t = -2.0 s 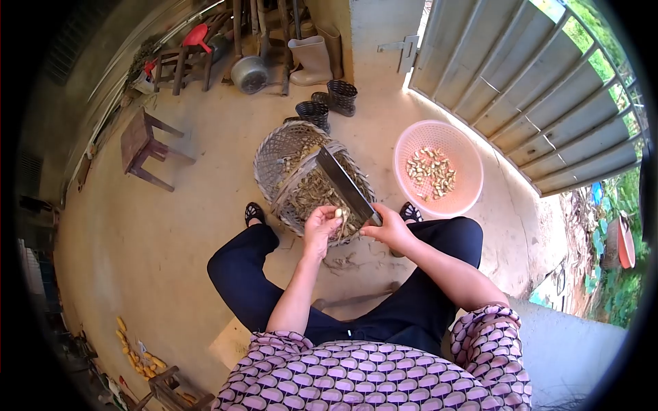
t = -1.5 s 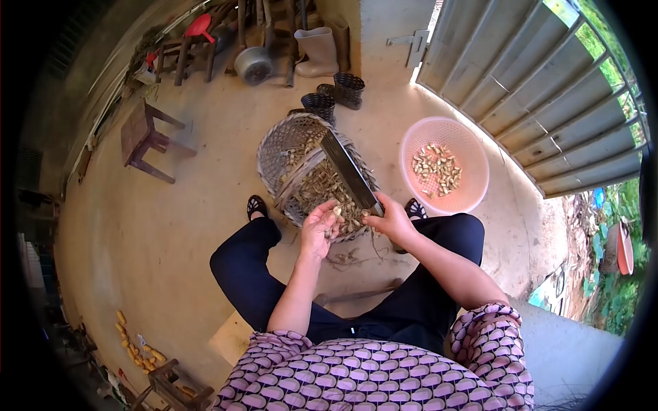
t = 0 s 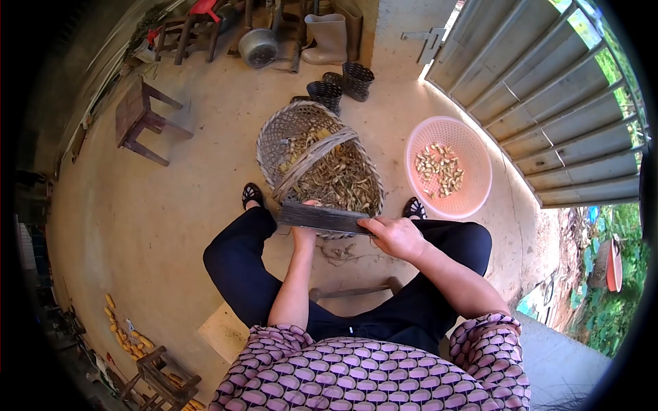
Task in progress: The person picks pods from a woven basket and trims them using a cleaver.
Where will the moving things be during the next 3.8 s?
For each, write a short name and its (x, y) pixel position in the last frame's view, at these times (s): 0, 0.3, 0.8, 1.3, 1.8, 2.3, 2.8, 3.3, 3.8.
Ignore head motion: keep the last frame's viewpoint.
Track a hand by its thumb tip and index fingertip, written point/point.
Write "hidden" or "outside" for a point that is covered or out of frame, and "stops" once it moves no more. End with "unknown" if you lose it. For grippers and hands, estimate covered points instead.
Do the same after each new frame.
dark steel cleaver: (329, 219) (356, 195) (349, 193) (329, 223) (334, 218) (358, 181) (380, 182) (372, 180) (340, 224)
small pale bulb-like pod: hidden (302, 205) (311, 207) (313, 211) (315, 214) (317, 217) hidden hidden hidden
left hand: (306, 204)/(313, 202) (311, 210)/(307, 201) (314, 208)/(313, 201) (307, 205)/(312, 205) (304, 206)/(308, 213) (309, 210)/(312, 201) (344, 212)/(351, 204) (339, 211)/(331, 208) (320, 207)/(325, 207)
right hand: (378, 235)/(364, 221) (390, 223)/(383, 211) (379, 229)/(375, 209) (376, 240)/(365, 226) (382, 231)/(373, 221) (382, 219)/(382, 200) (398, 220)/(400, 204) (390, 221)/(392, 204) (383, 241)/(373, 229)

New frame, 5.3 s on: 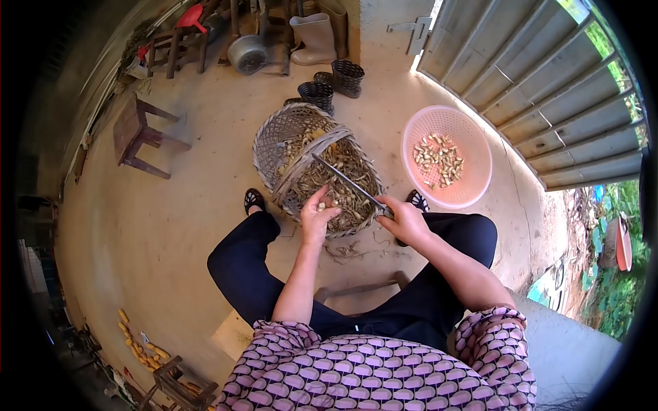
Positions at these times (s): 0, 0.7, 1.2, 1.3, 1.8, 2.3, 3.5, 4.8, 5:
dark steel cleaver: (351, 184) (342, 200) (333, 210) (334, 208) (363, 176) (423, 139) (390, 159) (336, 218) (338, 216)
left hand: (336, 207)/(329, 190) (311, 201)/(310, 204) (316, 209)/(307, 204) (313, 206)/(304, 202) (321, 208)/(333, 205) (420, 188)/(424, 183) (366, 207)/(368, 200) (312, 204)/(315, 203) (311, 204)/(315, 203)
right hand: (380, 220)/(378, 200) (377, 227)/(372, 209) (378, 232)/(370, 215) (379, 230)/(371, 214) (386, 217)/(388, 200) (423, 187)/(429, 170) (403, 203)/(406, 185) (387, 234)/(373, 219) (386, 234)/(373, 219)

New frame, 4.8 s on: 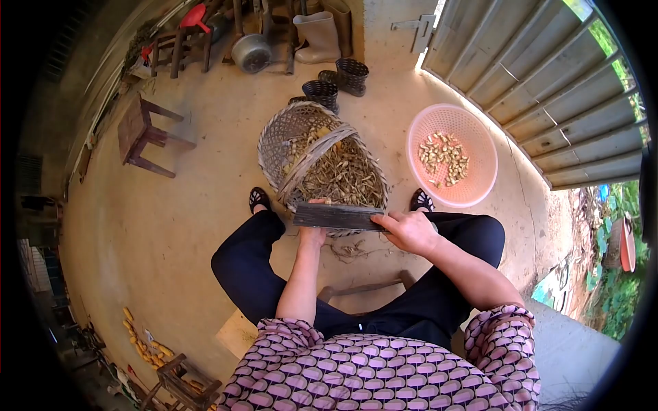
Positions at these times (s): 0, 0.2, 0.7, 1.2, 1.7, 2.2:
dark steel cleaver: (341, 217) (343, 215) (364, 192) (362, 186) (342, 207) (342, 212)
small pale bulb-like pod: hidden hidden (305, 204) (322, 203) (321, 208) (321, 215)
left hand: (317, 203)/(320, 202) (316, 203)/(320, 201) (305, 209)/(301, 202) (318, 204)/(319, 196) (320, 206)/(318, 203) (316, 206)/(319, 209)
right hand: (392, 233)/(378, 218) (391, 233)/(378, 218) (400, 219)/(392, 207) (391, 218)/(388, 202) (385, 230)/(377, 213) (387, 228)/(378, 215)

